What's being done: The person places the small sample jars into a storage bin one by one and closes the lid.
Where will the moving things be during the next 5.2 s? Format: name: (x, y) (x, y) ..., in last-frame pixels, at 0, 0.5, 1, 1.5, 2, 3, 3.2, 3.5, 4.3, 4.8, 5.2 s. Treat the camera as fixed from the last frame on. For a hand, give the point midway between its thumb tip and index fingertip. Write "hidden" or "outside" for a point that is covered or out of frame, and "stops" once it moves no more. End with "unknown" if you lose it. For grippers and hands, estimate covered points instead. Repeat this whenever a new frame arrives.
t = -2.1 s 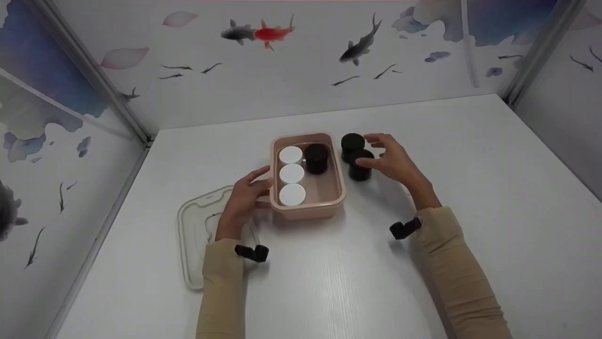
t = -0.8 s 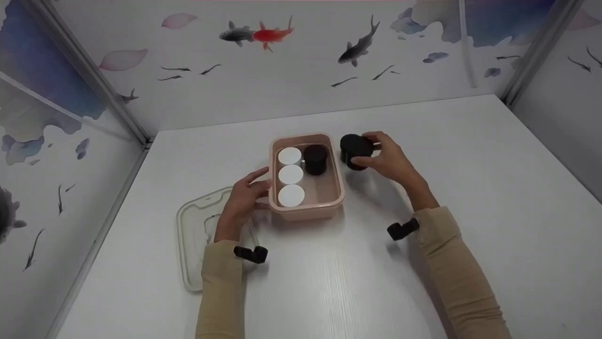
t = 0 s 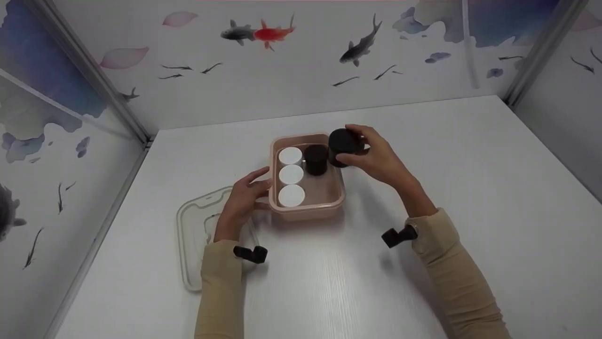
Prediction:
small black jar: (343, 148) (329, 156) (323, 161) (317, 162) (314, 168) (317, 177) stops
right hand: (346, 143) (333, 153) (327, 157) (317, 162) (315, 166) (317, 172) (316, 166) (326, 149) (360, 135) (360, 143) (358, 144)

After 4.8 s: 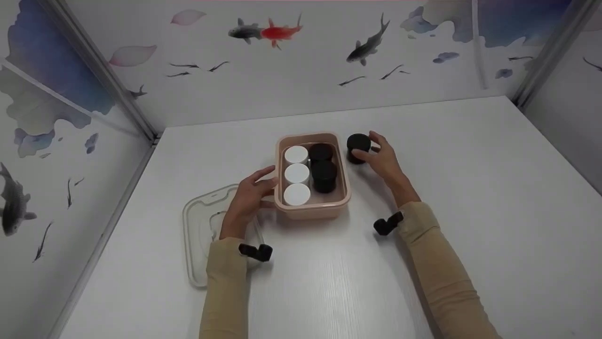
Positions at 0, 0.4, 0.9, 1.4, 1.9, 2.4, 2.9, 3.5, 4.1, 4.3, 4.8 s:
small black jar: (358, 149) (357, 149) (358, 146) (355, 133) (337, 136) (324, 156) (325, 164) (327, 179) (327, 184) (327, 185) (325, 188)
right hand: (365, 143) (364, 144) (362, 140) (359, 129) (339, 130) (324, 154) (323, 162) (328, 177) (328, 184) (328, 186) (326, 191)

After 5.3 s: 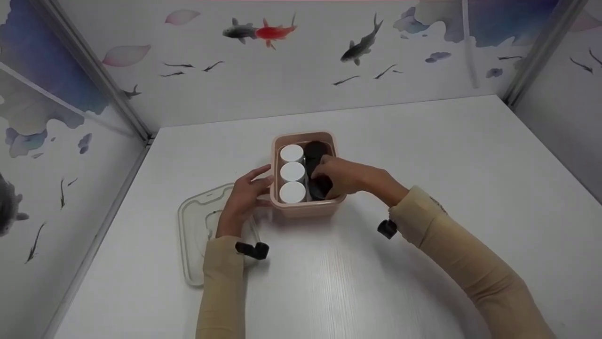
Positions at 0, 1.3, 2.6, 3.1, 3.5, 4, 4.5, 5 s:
white plastic bin lid: (214, 234) (214, 234) (220, 235) (224, 209) (256, 187) (271, 165) (293, 155) (314, 141)
left hand: (277, 171) (228, 193) (188, 234) (184, 203) (212, 186) (236, 177) (263, 177) (268, 167)
right hand: (323, 190) (288, 171) (266, 226) (274, 206) (303, 182) (328, 183) (325, 193) (351, 173)

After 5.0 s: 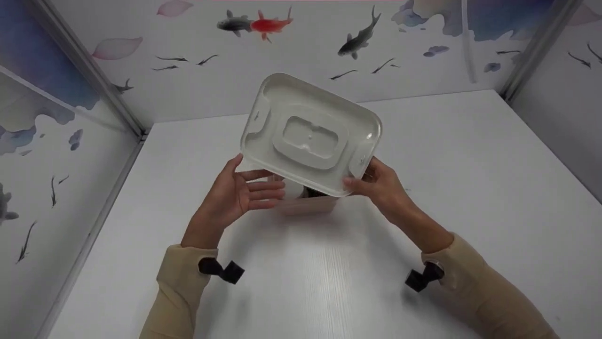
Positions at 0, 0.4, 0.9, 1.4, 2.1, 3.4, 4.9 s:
white plastic bin lid: (311, 137) (311, 138) (330, 165) (337, 174) (315, 160) (303, 158) hidden
left hand: (264, 163) (288, 173) (309, 189) (297, 175) (278, 167) (279, 163) unknown
right hand: (349, 170) (353, 164) (354, 152) (372, 141) (361, 140) (337, 139) unknown

